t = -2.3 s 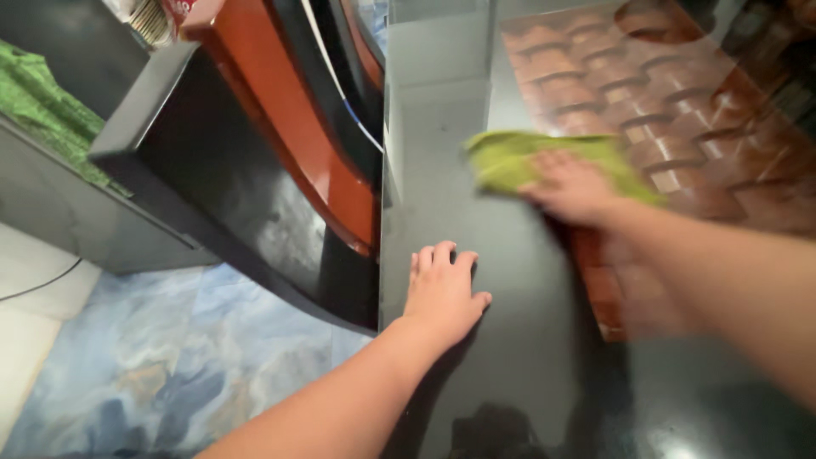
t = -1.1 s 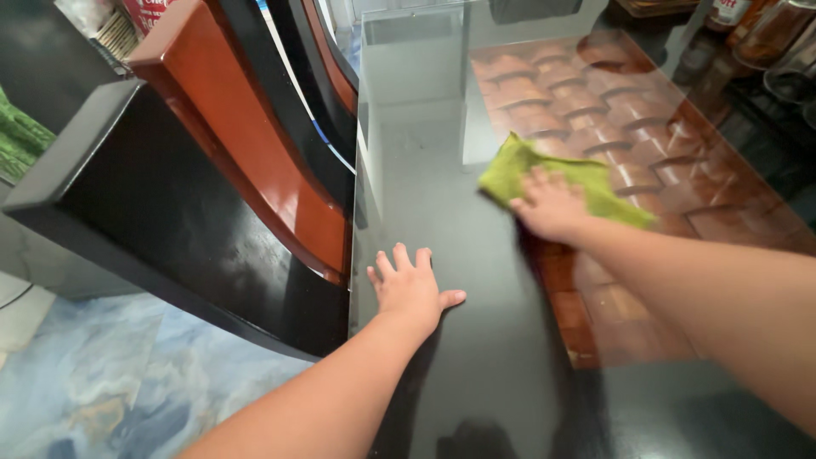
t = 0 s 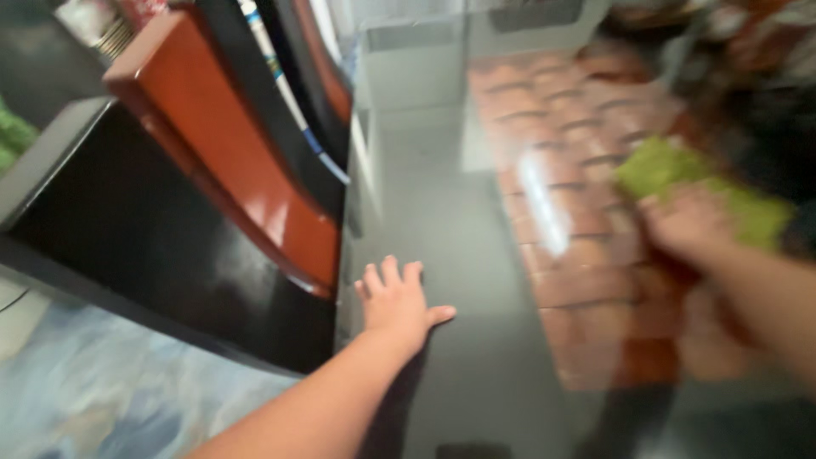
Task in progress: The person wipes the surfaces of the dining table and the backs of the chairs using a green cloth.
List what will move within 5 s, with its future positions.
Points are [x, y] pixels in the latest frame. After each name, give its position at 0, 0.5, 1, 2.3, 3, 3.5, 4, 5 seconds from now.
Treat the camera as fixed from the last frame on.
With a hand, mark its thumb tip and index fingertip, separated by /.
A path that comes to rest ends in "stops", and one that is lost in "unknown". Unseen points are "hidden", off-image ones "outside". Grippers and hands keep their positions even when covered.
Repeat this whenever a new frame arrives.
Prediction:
lime green cleaning cloth: [695, 194] [648, 404] [502, 435] outside [462, 429] [480, 283] [478, 254] [598, 333]
left hand: [451, 314]/[414, 264] [477, 338]/[444, 298] [550, 457]/[526, 409] outside outside/[439, 399] [463, 331]/[454, 271] [465, 296]/[454, 246] [576, 392]/[577, 327]
right hand: [647, 201]/[680, 184] [607, 452]/[607, 382] outside/[438, 439] outside outside/[459, 406] [475, 321]/[473, 269] [474, 285]/[474, 238] [590, 383]/[591, 314]

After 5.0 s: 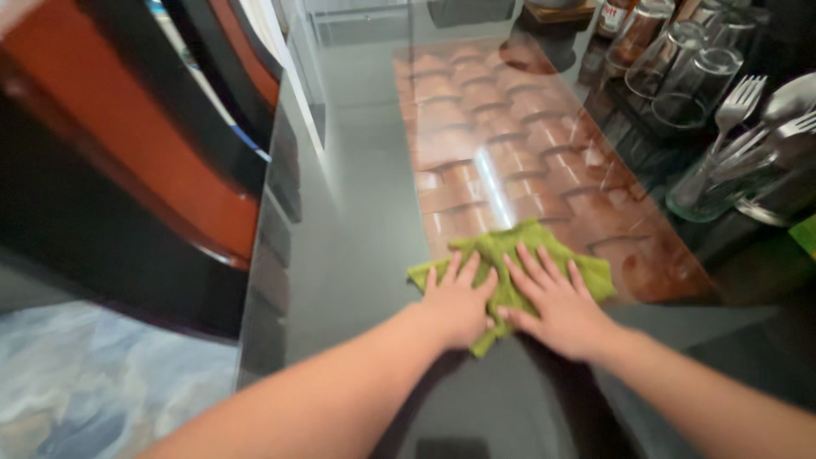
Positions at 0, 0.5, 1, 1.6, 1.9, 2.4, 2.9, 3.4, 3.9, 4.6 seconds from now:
lime green cleaning cloth: [510, 274] [496, 187] [466, 249] [366, 382] [357, 348] [362, 198] [358, 162] [368, 257] [368, 354] [404, 260]
left hand: [493, 327]/[494, 271] [482, 221]/[484, 184] [447, 301]/[450, 252] [349, 450]/[343, 381] [357, 410]/[336, 346] [364, 223]/[347, 191] [362, 188]/[343, 155] [366, 308]/[345, 248] [354, 428]/[337, 339] [405, 305]/[390, 251]
right hand: [504, 318]/[505, 258] [489, 212]/[497, 172] [461, 289]/[466, 236] [356, 457]/[353, 370] [361, 413]/[351, 336] [367, 229]/[364, 187] [361, 188]/[360, 152] [369, 300]/[373, 240] [368, 415]/[376, 341] [415, 287]/[417, 245]

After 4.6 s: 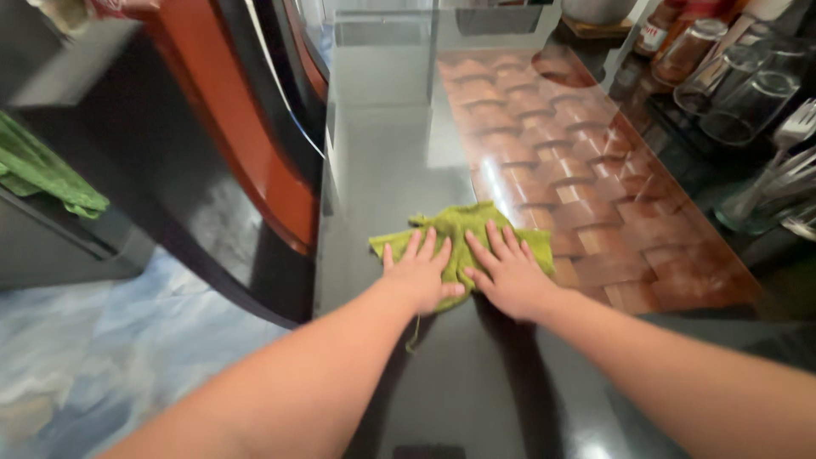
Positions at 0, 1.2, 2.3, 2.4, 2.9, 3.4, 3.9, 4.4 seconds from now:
lime green cleaning cloth: [460, 249] [476, 238] [430, 339] [430, 312] [433, 209] [436, 178] [442, 253] [433, 343]
left hand: [463, 289]/[447, 239] [470, 279]/[455, 230] [416, 410]/[412, 335] [419, 373]/[413, 306] [433, 239]/[423, 199] [437, 205]/[423, 171] [434, 295]/[418, 247] [419, 405]/[404, 333]
right hand: [469, 274]/[471, 235] [486, 264]/[485, 222] [435, 392]/[439, 333] [434, 357]/[440, 305] [439, 234]/[441, 199] [440, 198]/[442, 167] [452, 286]/[455, 241] [446, 386]/[451, 325]

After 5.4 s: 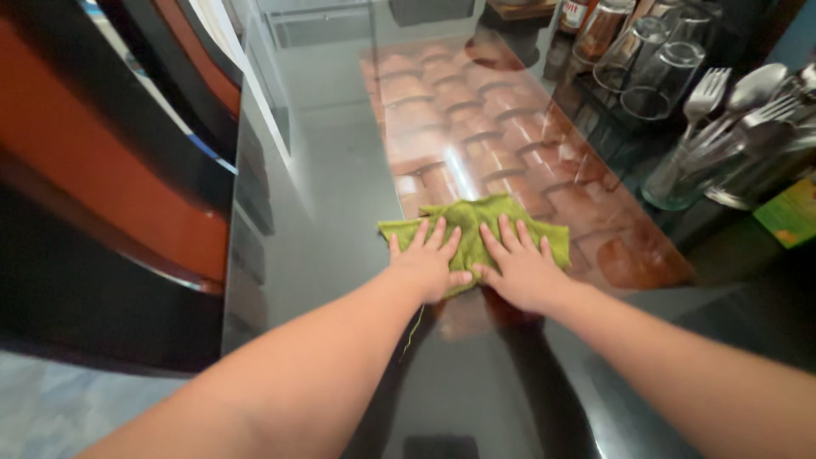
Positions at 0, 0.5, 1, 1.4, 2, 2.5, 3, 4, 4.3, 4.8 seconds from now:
lime green cleaning cloth: [473, 240] [469, 180] [461, 237] [400, 314] [331, 373] [357, 253] [362, 178] [414, 359] [466, 385] [541, 307]
left hand: [470, 277]/[457, 228] [468, 210]/[457, 175] [450, 279]/[438, 233] [390, 380]/[382, 315] [323, 451]/[319, 369] [358, 298]/[349, 245] [367, 209]/[354, 172] [407, 437]/[403, 355] outside/[460, 383] [533, 367]/[537, 300]
right hand: [479, 271]/[486, 227] [470, 201]/[478, 167] [469, 272]/[475, 224] [409, 358]/[414, 299] [340, 426]/[350, 358] [368, 287]/[372, 242] [372, 203]/[372, 167] [425, 414]/[426, 343] [470, 454]/[480, 380] [538, 352]/[551, 298]

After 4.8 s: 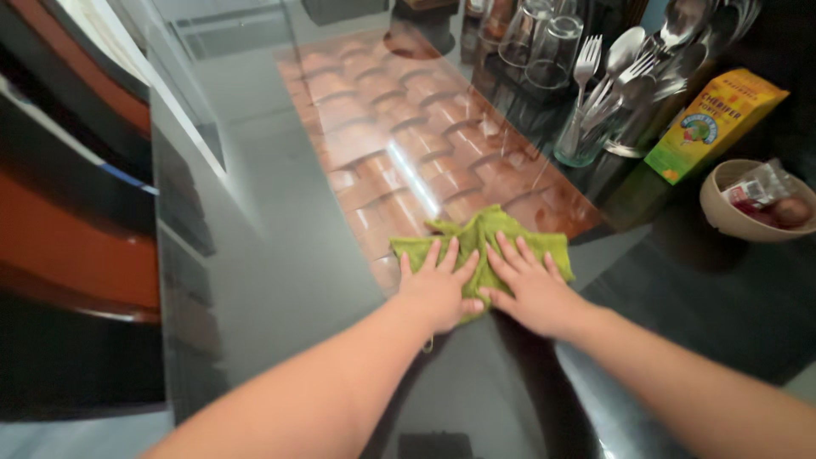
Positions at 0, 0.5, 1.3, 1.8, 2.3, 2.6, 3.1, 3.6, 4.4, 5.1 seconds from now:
lime green cleaning cloth: [481, 258] [471, 191] [532, 295] outside [554, 407] [584, 313] [602, 239] [597, 243] [550, 426] [595, 402]
left hand: [481, 308]/[476, 251] [474, 225]/[467, 186] [519, 353]/[523, 293] outside/[491, 458] outside/[541, 403] [569, 363]/[578, 308] [592, 274]/[597, 234] [580, 280]/[585, 239] outside/[536, 424] outside/[595, 409]
right hand: [485, 297]/[489, 250] [475, 218]/[478, 182] [526, 342]/[543, 289] outside/[526, 448] [539, 451]/[573, 391] [575, 348]/[597, 301] [592, 263]/[609, 227] [586, 274]/[608, 236] outside/[570, 416] [585, 448]/[624, 401]

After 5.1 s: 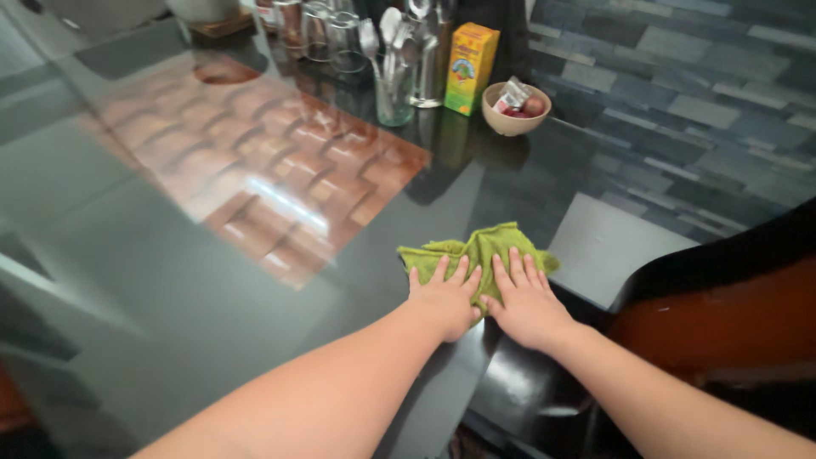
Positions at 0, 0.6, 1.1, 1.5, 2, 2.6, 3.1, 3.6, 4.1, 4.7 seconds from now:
lime green cleaning cloth: [478, 264] [533, 174] [537, 157] [498, 205] [371, 292] [245, 407] [291, 262] [251, 186] [231, 176] [256, 265]
left hand: [478, 313]/[479, 267] [529, 202]/[536, 174] [540, 181]/[539, 159] [492, 240]/[490, 208] [363, 354]/[356, 305] outside/[238, 434] [307, 303]/[284, 269] [265, 212]/[247, 190] [243, 197]/[225, 179] [279, 303]/[252, 273]
right hand: [486, 299]/[498, 257] [539, 200]/[548, 172] [543, 183]/[553, 154] [496, 230]/[505, 196] [375, 324]/[381, 274] [271, 458]/[251, 393] [314, 290]/[301, 244] [266, 208]/[258, 176] [243, 193]/[237, 163] [287, 290]/[266, 247]

